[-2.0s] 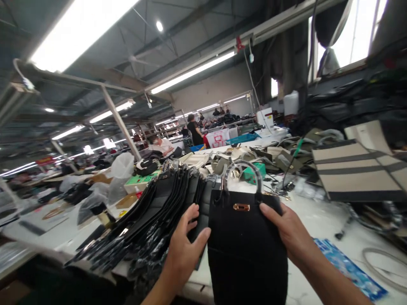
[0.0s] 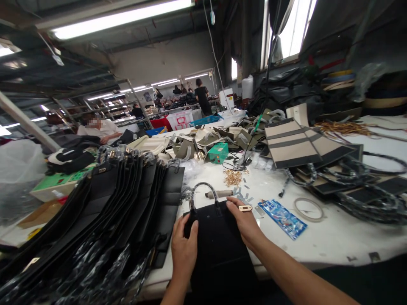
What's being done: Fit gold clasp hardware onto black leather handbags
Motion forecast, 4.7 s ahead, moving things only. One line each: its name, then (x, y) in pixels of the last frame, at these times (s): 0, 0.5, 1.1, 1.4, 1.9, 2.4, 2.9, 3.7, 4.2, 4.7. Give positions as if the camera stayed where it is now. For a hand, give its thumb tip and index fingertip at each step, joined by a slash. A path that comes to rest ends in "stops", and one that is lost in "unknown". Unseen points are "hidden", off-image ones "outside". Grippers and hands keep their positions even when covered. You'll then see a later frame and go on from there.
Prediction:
black leather handbag panel: (218, 250) (223, 246) (221, 242) (223, 240) (223, 241) (222, 240) (219, 243) (216, 254) (214, 252) (213, 251)
small gold strap loop: hidden hidden hidden hidden (260, 209) (259, 199) (207, 230) (199, 226) (199, 222) (199, 221)
left hand: (196, 221)/(189, 212) (198, 220)/(195, 225) (196, 223)/(205, 224) (200, 218)/(205, 223) (198, 218)/(203, 220) (196, 218)/(203, 221) (195, 219)/(204, 222) (188, 223)/(203, 233) (190, 222)/(200, 238) (190, 222)/(199, 241)
right hand: (231, 202)/(228, 197) (234, 205)/(231, 202) (237, 204)/(233, 202) (235, 212)/(233, 199) (263, 189)/(262, 187) (259, 197)/(258, 197) (205, 235)/(203, 231) (201, 227)/(199, 222) stops

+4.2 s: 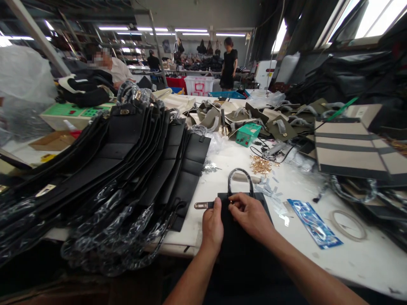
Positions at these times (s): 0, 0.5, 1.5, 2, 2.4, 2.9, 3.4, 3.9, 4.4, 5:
black leather handbag panel: (245, 237) (242, 233) (244, 234) (243, 231) (246, 235) (246, 229) (248, 231) (260, 237) (274, 239) (282, 241)
left hand: (219, 198)/(226, 218) (219, 198)/(224, 219) (221, 200)/(227, 206) (221, 200)/(230, 213) (221, 201)/(228, 215) (221, 200)/(227, 203) (222, 200)/(226, 199) (224, 199)/(228, 205) (223, 196)/(223, 204) (234, 203)/(223, 194)
right hand: (231, 205)/(228, 202) (231, 205)/(229, 202) (229, 207)/(226, 204) (228, 206)/(225, 205) (230, 207)/(229, 205) (229, 205)/(227, 206) (228, 204)/(228, 199) (231, 207)/(231, 205) (285, 220)/(283, 216) (326, 221)/(323, 215)

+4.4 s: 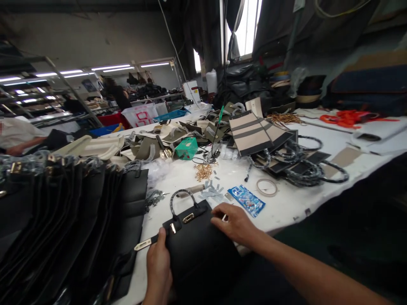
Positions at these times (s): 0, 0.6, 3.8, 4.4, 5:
black leather handbag panel: (198, 247) (203, 243) (193, 231) stops
white tissue hardware wrapper: hidden hidden (177, 170) (183, 206) (192, 208)
left hand: (164, 228)/(172, 234) (177, 228)/(170, 224) unknown
right hand: (216, 220)/(214, 216) (252, 198)/(251, 193) (183, 184)/(183, 182) (194, 193)/(192, 189) (195, 195)/(195, 203)

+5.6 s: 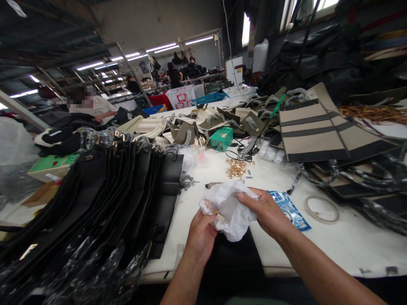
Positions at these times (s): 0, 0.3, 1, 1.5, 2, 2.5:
white tissue hardware wrapper: (229, 208) (230, 208) (210, 207) (206, 196) hidden hidden
left hand: (217, 215)/(215, 201) (218, 213)/(217, 200) (209, 205)/(206, 198) (203, 196)/(197, 195) (198, 163)/(195, 155) (195, 162)/(196, 161)
right hand: (239, 197)/(235, 202) (241, 196)/(236, 201) (216, 234)/(208, 207) (211, 212)/(205, 195) (217, 162)/(216, 157) (206, 151)/(203, 149)

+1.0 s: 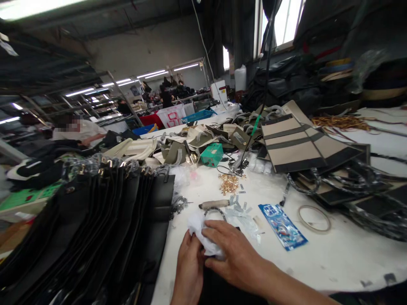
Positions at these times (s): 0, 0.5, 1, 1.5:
white tissue hardware wrapper: (205, 232) (199, 220) hidden hidden
clear plastic bag with pink label: (189, 177) (189, 177) (198, 181) (192, 172)
left hand: (203, 230)/(200, 221) (196, 221)/(190, 219) (191, 183)/(187, 175) (188, 181)/(189, 180)
right hand: (212, 263)/(202, 232) (206, 238)/(199, 218) (210, 180)/(209, 175) (198, 169)/(196, 167)

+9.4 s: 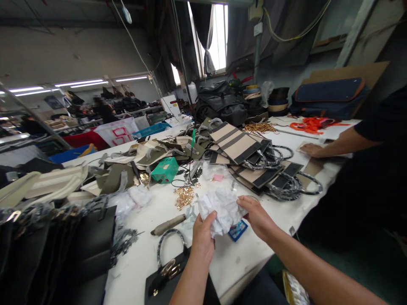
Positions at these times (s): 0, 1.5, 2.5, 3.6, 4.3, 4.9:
white tissue hardware packet: (219, 212) (221, 216) (226, 213) (219, 185) (217, 173) hidden
clear plastic bag with pink label: (216, 177) (226, 188) (223, 187) (213, 178) (213, 171) (215, 175)
left hand: (217, 213)/(211, 206) (223, 207)/(220, 206) (223, 209)/(221, 205) (211, 189)/(204, 181) (208, 180)/(210, 178) (175, 200)/(178, 198)
right hand: (237, 201)/(237, 205) (239, 188)/(239, 191) (238, 203)/(234, 197) (217, 191)/(217, 185) (217, 180)/(217, 177) (214, 183)/(214, 180)

